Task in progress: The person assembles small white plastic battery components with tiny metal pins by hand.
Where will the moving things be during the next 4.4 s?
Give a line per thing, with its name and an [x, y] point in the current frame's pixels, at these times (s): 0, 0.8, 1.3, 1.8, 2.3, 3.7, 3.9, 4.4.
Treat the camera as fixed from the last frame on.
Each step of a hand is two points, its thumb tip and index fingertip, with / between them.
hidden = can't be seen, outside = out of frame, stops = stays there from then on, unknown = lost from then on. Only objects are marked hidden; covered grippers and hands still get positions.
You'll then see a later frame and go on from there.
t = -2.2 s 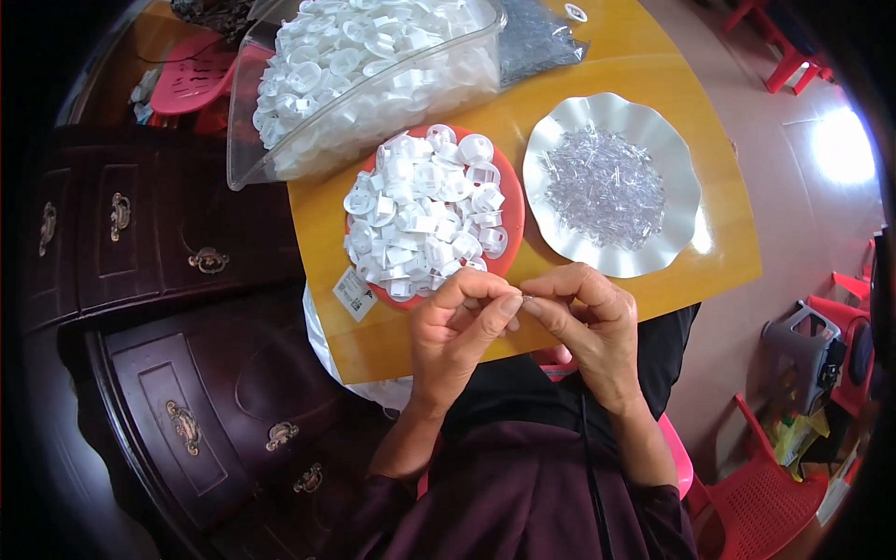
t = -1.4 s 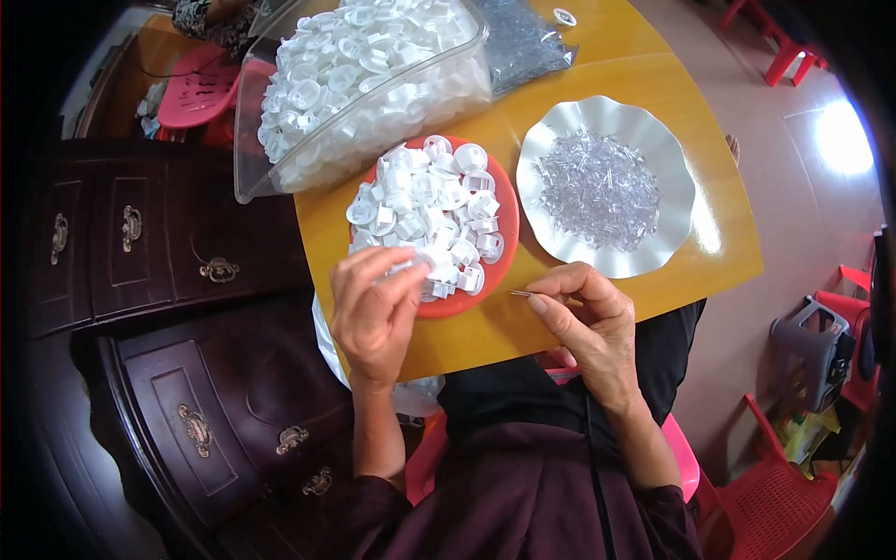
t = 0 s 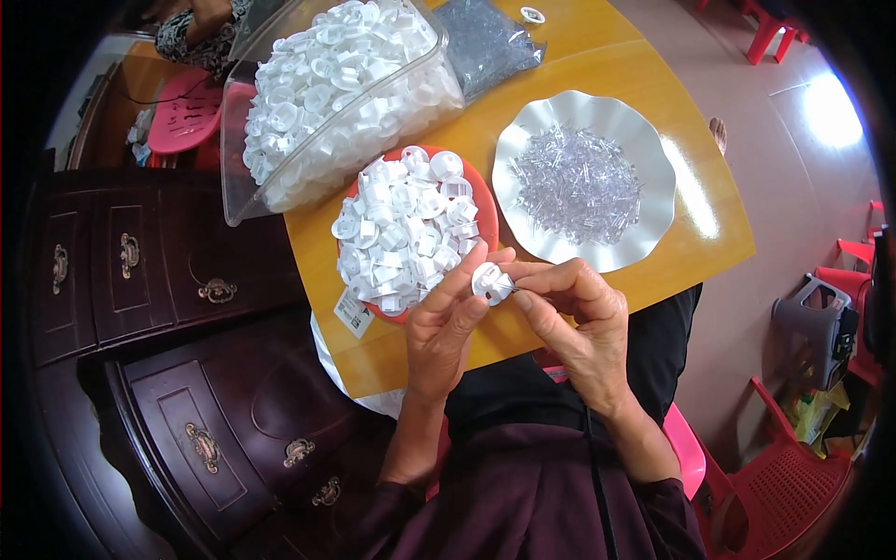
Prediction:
white plastic battery cap: [491, 283] [494, 285] [498, 287] [516, 292] [525, 300] hidden hidden hidden
left hand: [481, 301]/[479, 242] [487, 304]/[487, 247] [496, 307]/[493, 248] [519, 314]/[516, 254] [529, 328]/[525, 270] [320, 104]/[302, 64] [514, 221]/[522, 157] [550, 223]/[549, 144]
right hand: [520, 299]/[527, 290] [524, 306]/[533, 297] [528, 302]/[534, 289] [535, 304]/[542, 295] [546, 308]/[549, 306] [604, 208]/[613, 195] [597, 200]/[604, 185] [613, 227]/[620, 177]

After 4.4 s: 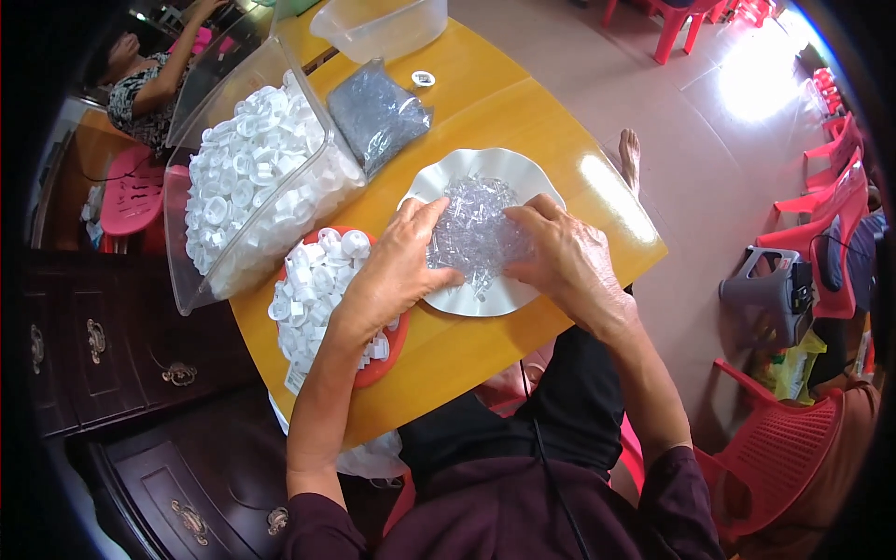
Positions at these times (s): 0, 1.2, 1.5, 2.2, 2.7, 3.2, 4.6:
small clear piece with metal pins: hidden hidden hidden [484, 242] [475, 294] [456, 353] [423, 332]
left hand: [457, 275]/[446, 203] [461, 192]/[473, 168] [461, 200]/[477, 188] [462, 255]/[474, 231] [440, 304]/[471, 300] [446, 365]/[440, 357] [420, 338]/[388, 310]
right hand: [518, 266]/[516, 218] [499, 209]/[502, 183] [497, 212]/[499, 195] [499, 256]/[499, 240] [487, 289]/[476, 278] [462, 358]/[462, 346] [433, 348]/[436, 337]

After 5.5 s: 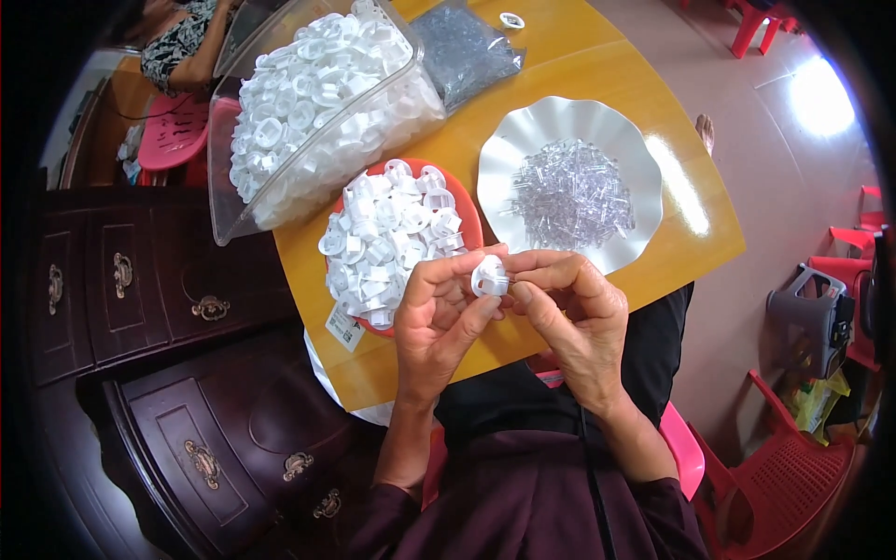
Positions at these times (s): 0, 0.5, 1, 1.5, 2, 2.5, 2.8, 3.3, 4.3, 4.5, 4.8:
white plastic battery cap: [490, 276] [495, 279] [511, 293] [521, 302] [510, 277] hidden hidden hidden hidden hidden hidden
small clear piece with metal pins: [510, 281] [515, 282] [525, 291] hidden hidden hidden hidden hidden hidden hidden hidden
white plastic battery cap: hidden hidden hidden hidden hidden hidden hidden hidden [357, 208] [364, 207] [383, 228]
small clear piece with metal pins: hidden hidden hidden hidden hidden hidden hidden hidden [493, 264] [494, 277] [483, 281]
left hand: [490, 300]/[476, 255] [500, 308]/[480, 258] [512, 322]/[497, 274] [520, 325]/[509, 293] [490, 289]/[486, 254] [336, 139]/[321, 102] [541, 184]/[536, 159] [537, 179]/[528, 175] [366, 222]/[349, 206] [370, 222]/[354, 206] [387, 244]/[369, 223]
right hand: [517, 290]/[523, 282] [525, 293]/[528, 283] [531, 295]/[533, 289] [542, 301]/[541, 297] [546, 288]/[546, 276] [582, 208]/[588, 189] [574, 218]/[576, 200] [573, 222]/[578, 204] [508, 274]/[506, 267] [504, 285]/[504, 279] [496, 291]/[498, 283]

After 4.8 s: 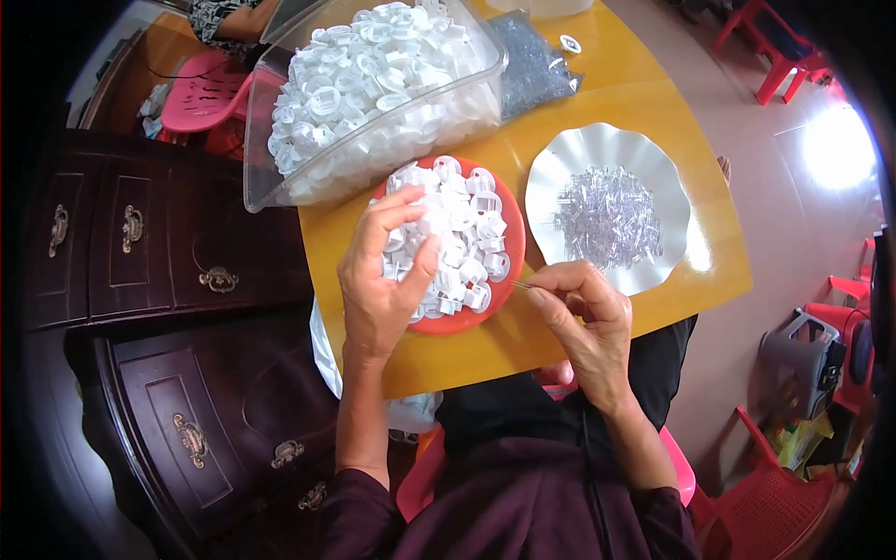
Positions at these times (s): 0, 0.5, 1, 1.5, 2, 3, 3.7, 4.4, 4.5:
white plastic battery cap: [431, 220] [511, 274] [518, 270] [521, 273] [520, 277] [542, 289] [548, 296] hidden hidden
left hand: [432, 237]/[418, 213] [522, 295]/[513, 236] [520, 292]/[519, 240] [522, 295]/[524, 244] [522, 300]/[526, 247] [542, 316]/[544, 261] [542, 326]/[550, 282] [329, 74]/[301, 27] [357, 100]/[328, 42]
right hand: [534, 296]/[536, 289] [537, 297]/[545, 285] [545, 294]/[554, 288] [546, 295]/[555, 291] [548, 300]/[555, 293] [558, 299]/[563, 283] [563, 303]/[564, 301] [621, 252]/[627, 239] [621, 251]/[627, 237]

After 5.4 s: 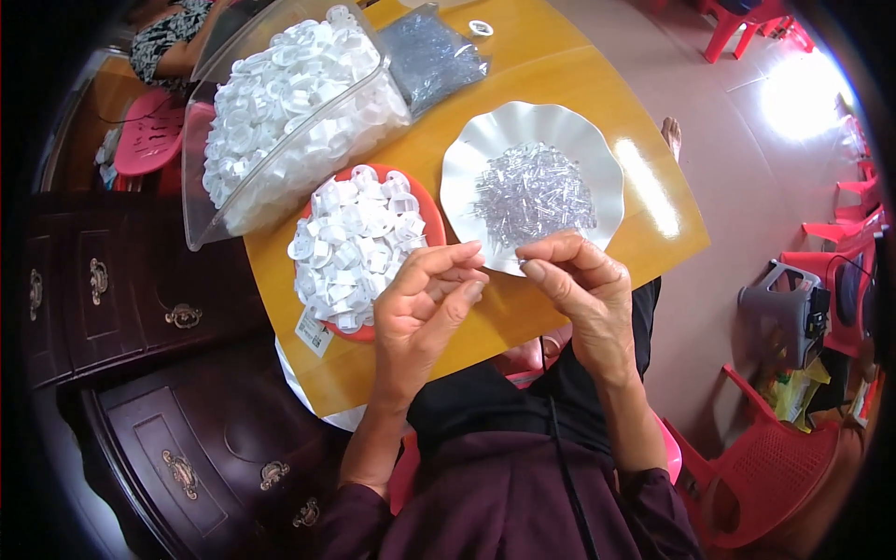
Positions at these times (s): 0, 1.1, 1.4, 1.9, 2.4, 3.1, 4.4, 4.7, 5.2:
white plastic battery cap: hidden hidden [311, 260] [344, 272] [435, 273] [452, 280] [471, 294] [486, 297] [453, 254]
small clear piece with metal pins: [521, 262] [472, 283] [469, 291] [456, 297] [457, 294] [478, 287] hidden hidden hidden
left hand: [474, 287]/[472, 246] [406, 295]/[399, 290] [324, 264]/[307, 253] [333, 290]/[333, 279] [425, 293]/[426, 281] [445, 304]/[434, 257] [467, 323]/[461, 277] [482, 323]/[477, 286] [439, 282]/[426, 231]
right hand: [531, 266]/[525, 254] [480, 293]/[485, 288] [483, 292]/[486, 291] [466, 300]/[471, 294] [476, 302]/[477, 290] [491, 294]/[492, 287] [492, 303]/[495, 296] [508, 297]/[507, 294] [512, 281]/[514, 272]

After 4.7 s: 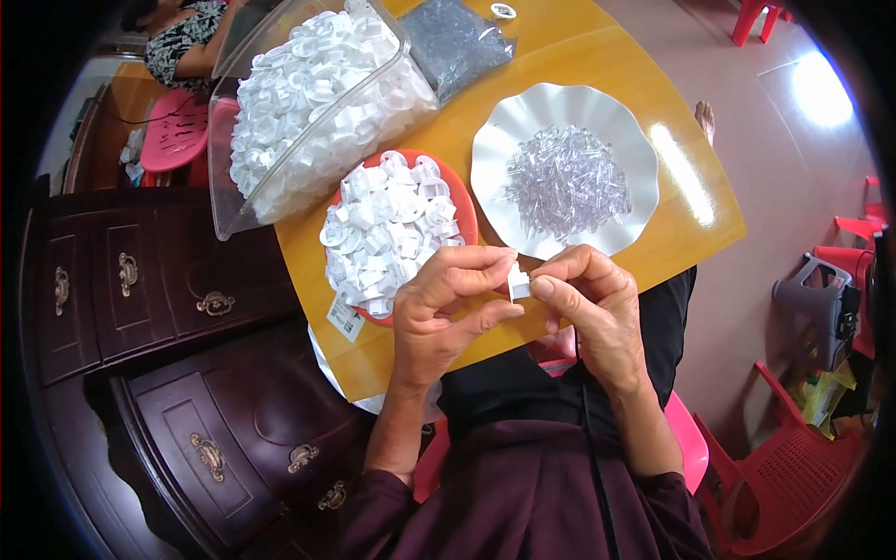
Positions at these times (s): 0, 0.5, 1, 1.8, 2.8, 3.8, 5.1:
white plastic battery cap: [518, 283] [484, 238] hidden hidden hidden hidden hidden
small clear piece with metal pins: hidden hidden hidden hidden hidden [601, 203] [514, 246]
left hand: [514, 309]/[509, 270] [469, 266]/[455, 215] [245, 111]/[221, 86] [504, 243]/[509, 221] [504, 277]/[510, 262] [520, 279]/[525, 264] [503, 264]/[499, 242]
right hand: [540, 282]/[540, 279] [545, 266]/[547, 258] [585, 217]/[587, 198] [597, 208]/[606, 195] [590, 213]/[590, 200] [609, 213]/[617, 207] [525, 248]/[534, 239]

